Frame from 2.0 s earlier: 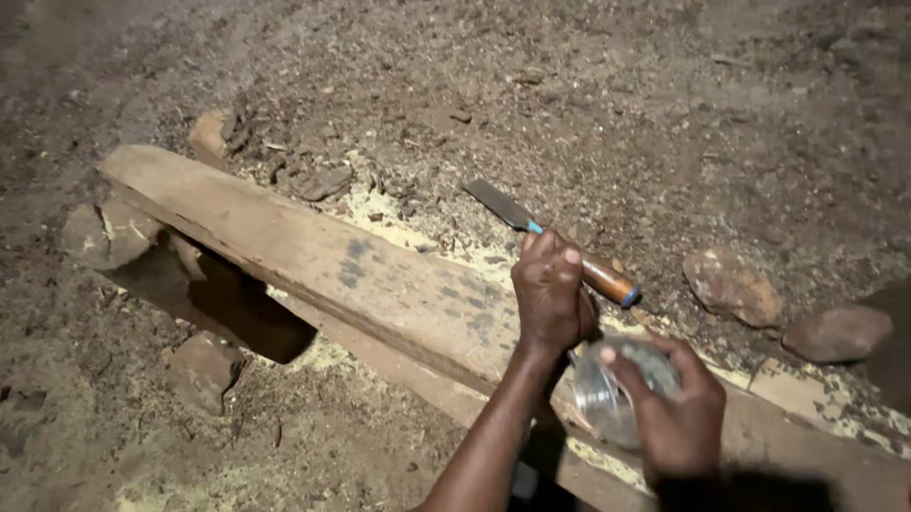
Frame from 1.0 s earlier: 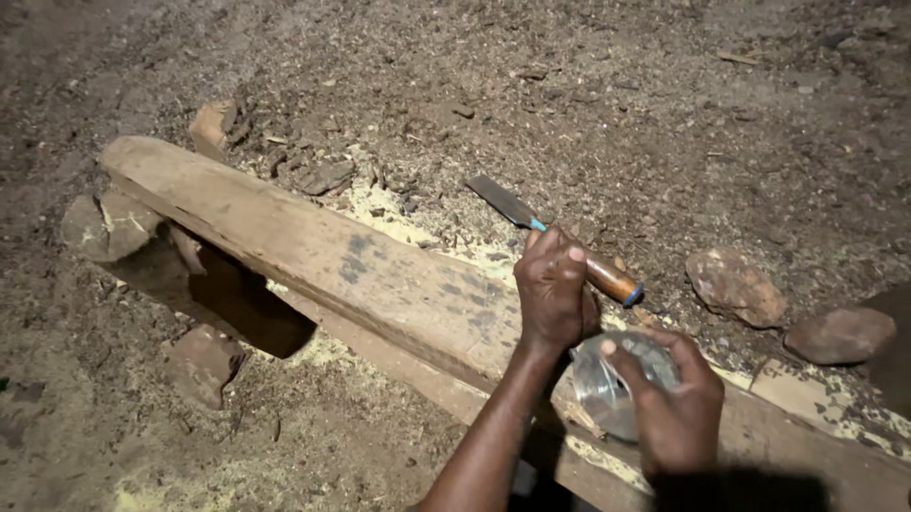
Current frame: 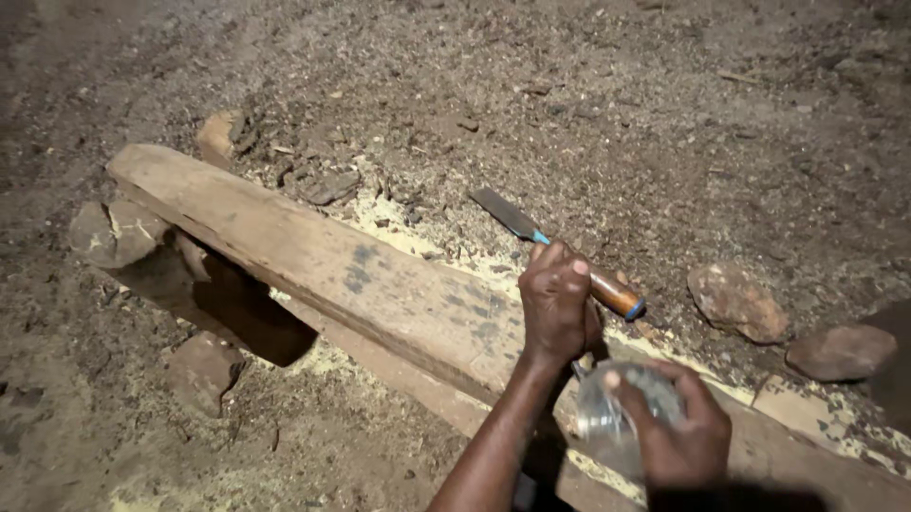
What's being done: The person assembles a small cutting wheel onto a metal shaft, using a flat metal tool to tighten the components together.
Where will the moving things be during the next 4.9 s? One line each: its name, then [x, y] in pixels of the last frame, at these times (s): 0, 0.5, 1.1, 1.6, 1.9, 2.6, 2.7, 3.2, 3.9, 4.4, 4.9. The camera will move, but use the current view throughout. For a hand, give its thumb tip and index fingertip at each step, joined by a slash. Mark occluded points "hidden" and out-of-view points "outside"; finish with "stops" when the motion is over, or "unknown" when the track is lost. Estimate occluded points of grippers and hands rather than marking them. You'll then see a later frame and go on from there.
round grey metal grinding disc: [631, 415] [630, 394] [631, 398] [629, 423] [627, 423] [628, 425] [629, 398] [628, 423] [628, 415] [625, 409] [627, 392]

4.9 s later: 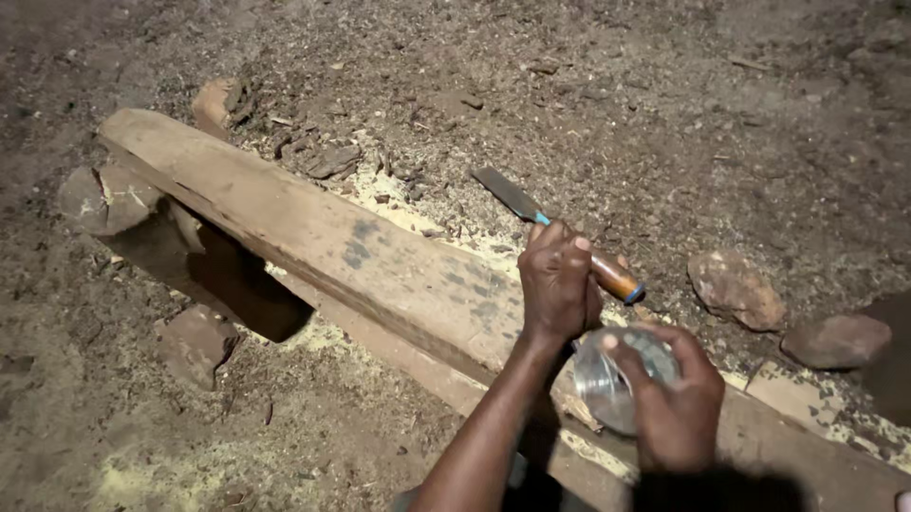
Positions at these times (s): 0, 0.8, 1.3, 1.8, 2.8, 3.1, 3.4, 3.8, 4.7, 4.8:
round grey metal grinding disc: [628, 380] [629, 408] [626, 375] [629, 404] [626, 383] [625, 384] [628, 380] stops

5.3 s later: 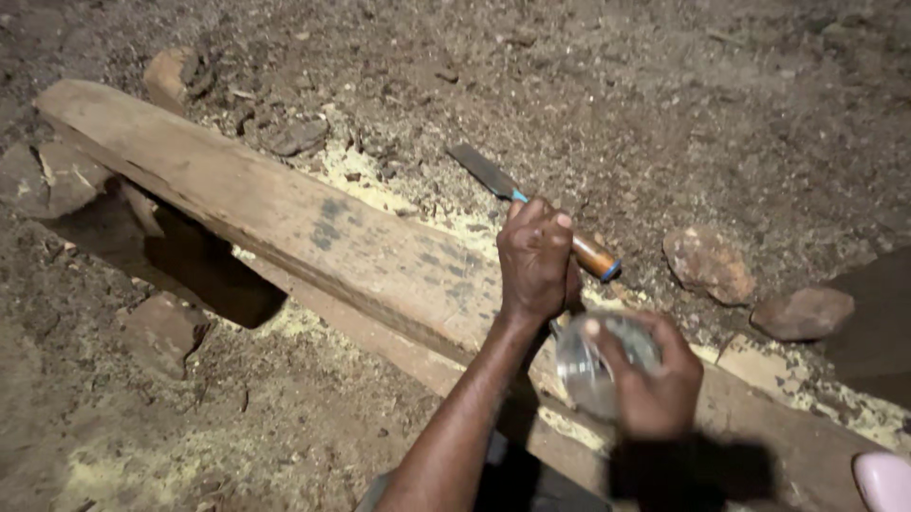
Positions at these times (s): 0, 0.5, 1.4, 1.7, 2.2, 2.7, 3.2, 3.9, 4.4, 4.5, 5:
round grey metal grinding disc: [608, 366] [605, 385] [629, 356] [700, 374] [689, 377] [690, 388] [691, 400] [673, 375] [673, 373] [673, 374] [680, 374]
orange and grey cutter wheel: [567, 282] [566, 287] [554, 286] [534, 286] [529, 285] [523, 305] [525, 311] [534, 319] stops
left hand: [566, 221]/[552, 253] [563, 221]/[554, 249] [544, 220]/[550, 247] [512, 220]/[525, 253] [514, 231]/[529, 253] [509, 277]/[508, 261] [501, 274]/[498, 256] [505, 316]/[486, 271] [509, 323]/[499, 283] [508, 321]/[498, 282] [504, 314]/[504, 289]
right hand: [594, 337]/[612, 324] [590, 339]/[610, 325] [625, 325]/[639, 316] [702, 332]/[700, 320] [683, 342]/[690, 332] [682, 356]/[688, 339] [682, 366]/[688, 349] [658, 340]/[671, 327] [657, 342]/[670, 327] [656, 344]/[670, 327] [666, 341]/[679, 324]

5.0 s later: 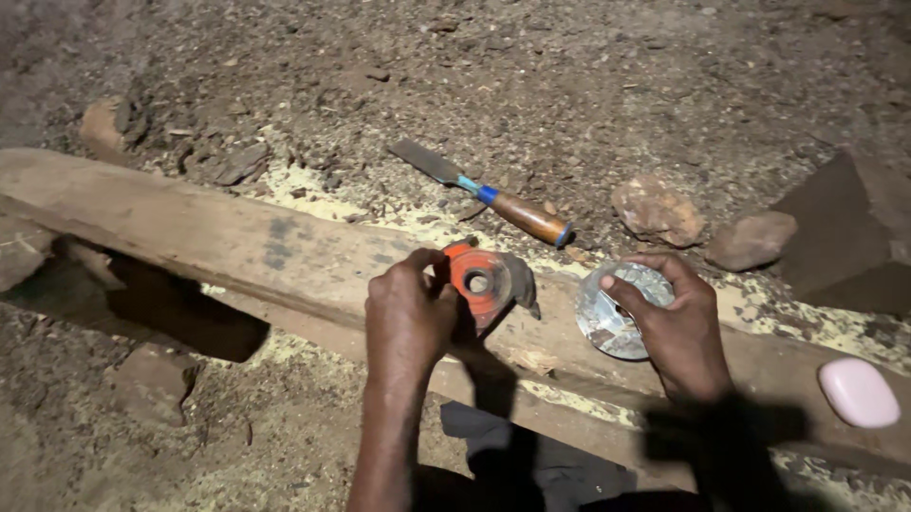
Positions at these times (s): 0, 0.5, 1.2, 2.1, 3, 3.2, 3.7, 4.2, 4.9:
round grey metal grinding disc: [625, 310] [658, 299] [660, 299] [596, 327] [601, 318] [607, 285] [613, 242] stops
triangular wooden block: [843, 238] [843, 238] [843, 238] [843, 238] [843, 238] [843, 238] [843, 238] [843, 238] [859, 195]
left hand: [447, 286]/[444, 262] [442, 280]/[435, 256] [440, 281]/[437, 264] [537, 325]/[498, 239] [508, 309]/[495, 237] stops
right hand: [606, 282]/[618, 263] [650, 268]/[664, 256] [650, 272]/[662, 258] [576, 306]/[586, 275] [611, 283]/[605, 265] [647, 260]/[637, 246] [659, 244]/[659, 224] outside [861, 270]/outside

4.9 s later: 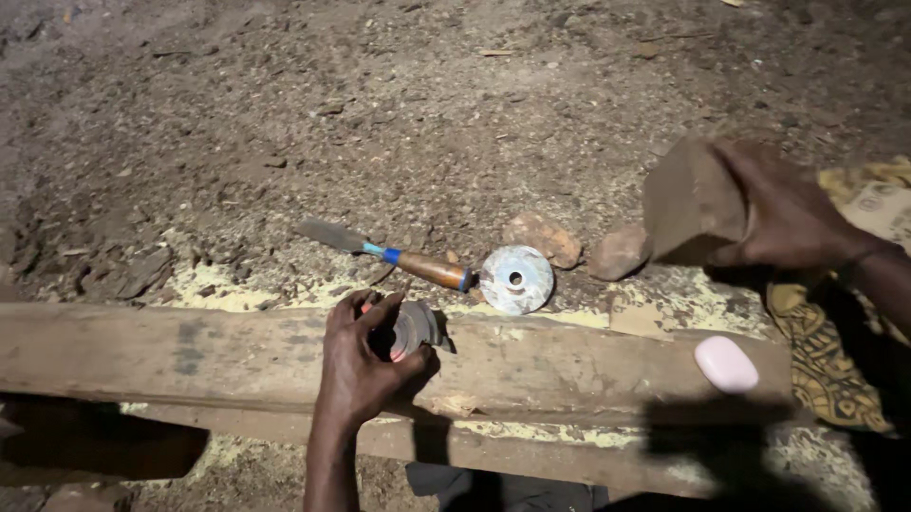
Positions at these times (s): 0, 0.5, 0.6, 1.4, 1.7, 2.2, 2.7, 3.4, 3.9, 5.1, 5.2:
round grey metal grinding disc: [515, 279] [515, 279] [515, 279] [515, 279] [515, 279] [515, 279] [515, 279] [515, 279] [515, 279] [650, 259] [644, 299]
orange and grey cutter wheel: [400, 329] [349, 317] [320, 322] [270, 343] [253, 342] [284, 339] [388, 316] [390, 324] [394, 342] [399, 366] [404, 371]
triangular wooden block: [700, 203] [568, 111] [515, 139] [445, 390] [463, 349] [470, 340] [472, 346] [509, 387] stops
left hand: [422, 356]/[394, 295] [377, 340]/[342, 283] [351, 340]/[310, 288] [300, 350]/[247, 305] [285, 353]/[231, 303] [315, 354]/[261, 297] [424, 350]/[373, 270] [429, 348]/[381, 282] [441, 360]/[387, 292] [441, 391]/[389, 314] [445, 400]/[398, 318]
right hand: [700, 268]/[718, 141] [605, 194]/outside [552, 217]/[492, 8] [392, 385]/[377, 319] [413, 325]/[418, 326] [406, 333]/[413, 294] [488, 408]/[432, 276] [764, 309]/[770, 286] [685, 295]/[673, 280] [678, 239]/[653, 212] [662, 280]/[623, 244]

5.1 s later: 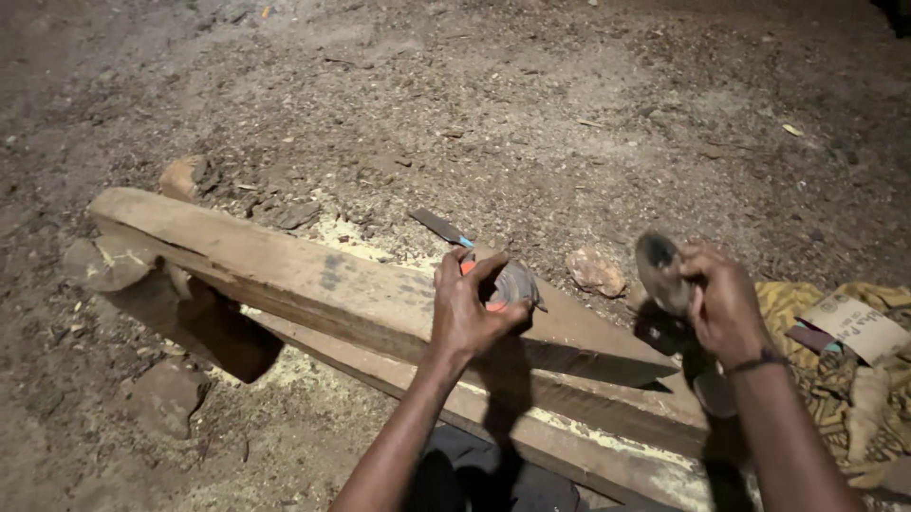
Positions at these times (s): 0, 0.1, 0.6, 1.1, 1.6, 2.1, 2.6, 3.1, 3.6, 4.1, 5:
round grey metal grinding disc: [663, 273] [655, 294] [588, 320] [678, 338] [710, 379] [666, 371] [566, 269] [665, 303] [642, 320] [584, 351] [564, 220]
orange and grey cutter wheel: [498, 287] [501, 290] [502, 293] [524, 299] [601, 315] [544, 302] [445, 279] [458, 289] [445, 306] [435, 269] [461, 294]
triangular wooden block: [562, 330] [562, 330] [562, 330] [562, 330] [562, 330] [562, 330] [562, 330] [562, 330] [523, 315] [489, 315] [492, 272]
left hand: [522, 307]/[500, 256] [523, 312]/[506, 259] [530, 321]/[509, 260] [535, 331]/[536, 272] [601, 341]/[617, 289] [566, 321]/[547, 271] [467, 289]/[432, 256] [480, 294]/[444, 259] [466, 314]/[427, 282] [448, 279]/[416, 254] [482, 301]/[449, 266]
right hand: [684, 264]/[671, 246] [669, 283]/[649, 257] [603, 291]/[591, 279] [697, 315]/[681, 304] [720, 342]/[708, 349] [674, 333]/[665, 331] [562, 250]/[563, 229] [683, 303]/[678, 281] [648, 323]/[653, 311] [562, 354]/[589, 343] [541, 240]/[551, 207]

